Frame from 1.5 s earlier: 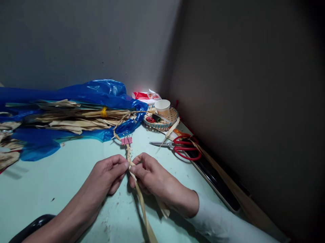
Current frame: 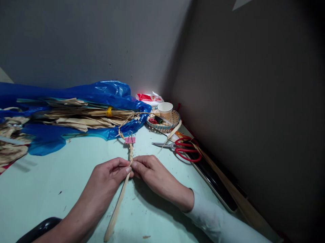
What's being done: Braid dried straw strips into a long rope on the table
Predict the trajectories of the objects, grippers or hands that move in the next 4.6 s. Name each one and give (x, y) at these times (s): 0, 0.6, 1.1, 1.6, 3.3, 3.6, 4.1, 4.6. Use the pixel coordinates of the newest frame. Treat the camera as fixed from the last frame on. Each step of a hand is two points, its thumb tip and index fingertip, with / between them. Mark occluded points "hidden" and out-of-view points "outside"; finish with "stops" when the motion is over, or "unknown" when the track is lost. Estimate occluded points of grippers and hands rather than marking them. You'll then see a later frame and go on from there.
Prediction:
wide dried straw strip: (234, 189) (234, 189) (234, 189) (234, 189) (234, 189) (223, 174) (237, 217) (167, 193)
left hand: (136, 167)/(135, 169) (134, 167)/(131, 179) (135, 192)/(140, 194) (141, 165)/(137, 171) (136, 168)/(133, 166) stops
right hand: (132, 164)/(134, 179) (133, 167)/(131, 175) (135, 165)/(135, 168) (133, 164)/(131, 173) (153, 169)/(147, 170) (214, 162)/(215, 161) (201, 171)/(204, 177) (139, 167)/(147, 169)

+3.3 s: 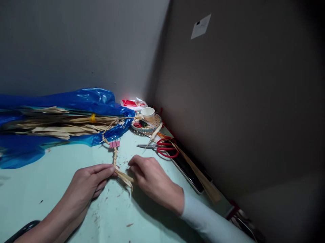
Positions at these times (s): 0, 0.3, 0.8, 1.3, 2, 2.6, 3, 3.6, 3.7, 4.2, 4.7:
wide dried straw strip: (199, 175) (192, 164) (190, 189) (144, 184) (134, 183) (133, 183) (131, 184) (135, 176) (135, 175) (136, 178) (126, 174)
right hand: (134, 167)/(130, 169) (187, 156)/(188, 155) (170, 162)/(173, 167) (121, 166)/(129, 167) (122, 167)/(122, 170) (122, 164)/(125, 162) (119, 166)/(122, 165) (125, 165)/(127, 163) (126, 163)/(128, 162) (125, 167)/(126, 168) (125, 181)/(125, 174)

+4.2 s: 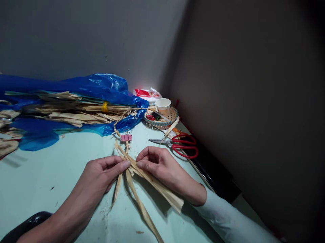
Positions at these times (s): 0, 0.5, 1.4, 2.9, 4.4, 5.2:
braided straw rope: (127, 151) (127, 152) (127, 163) (128, 151) stops
wide dried straw strip: (150, 179) (138, 172) (149, 178) (136, 184) (132, 182) (138, 167)
left hand: (133, 165)/(133, 162) (132, 167)/(133, 164) (133, 166)/(132, 167) (134, 165)/(136, 162) (136, 166)/(129, 174) (134, 162)/(133, 164)
right hand: (137, 164)/(138, 164) (136, 179)/(136, 171) (141, 167)/(143, 172) (133, 167)/(136, 173) (133, 173)/(131, 173) (144, 168)/(138, 173)

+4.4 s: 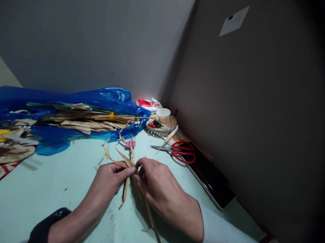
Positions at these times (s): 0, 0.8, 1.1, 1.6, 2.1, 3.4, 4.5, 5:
wide dried straw strip: (137, 184) (142, 171) (154, 167) (139, 176) (134, 181) (131, 196) (137, 198) (147, 185)
left hand: (141, 170)/(135, 177) (139, 166)/(137, 169) (138, 166)/(137, 165) (137, 166)/(132, 156) (139, 166)/(136, 162) (138, 169)/(140, 165) (137, 171)/(133, 166) (139, 170)/(137, 164)
right hand: (138, 176)/(136, 176) (147, 171)/(142, 176) (151, 160)/(154, 174) (141, 180)/(144, 190) (135, 197)/(134, 193) (135, 164)/(134, 168) (131, 178)/(133, 172) (146, 176)/(142, 176)

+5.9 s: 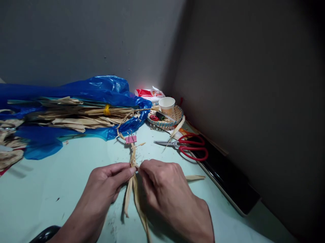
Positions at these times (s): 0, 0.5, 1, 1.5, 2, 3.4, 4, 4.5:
left hand: (139, 170)/(139, 168) (140, 173)/(133, 183) (134, 165)/(134, 175) (138, 173)/(134, 174) (133, 173)/(130, 171) (136, 172)/(135, 178) (143, 175)/(131, 189) (138, 176)/(136, 189)
right hand: (142, 174)/(144, 184) (134, 189)/(130, 191) (139, 167)/(138, 181) (133, 174)/(136, 188) (134, 171)/(134, 187) (136, 173)/(136, 188) (145, 180)/(145, 190) (134, 198)/(129, 194)

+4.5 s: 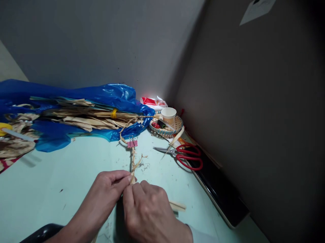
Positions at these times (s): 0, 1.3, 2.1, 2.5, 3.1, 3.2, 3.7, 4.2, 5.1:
left hand: (137, 177)/(134, 189) (133, 179)/(125, 197) (129, 188)/(131, 202) (129, 200)/(134, 200) (139, 177)/(135, 189) (141, 178)/(136, 190) (138, 184)/(128, 195) (136, 184)/(131, 185) (130, 181)/(126, 198)
right hand: (131, 198)/(126, 193) (137, 180)/(139, 193) (136, 181)/(146, 193) (131, 180)/(142, 194) (135, 179)/(130, 200) (135, 181)/(130, 200) (136, 201)/(135, 204) (116, 210)/(125, 207) (131, 181)/(130, 193)

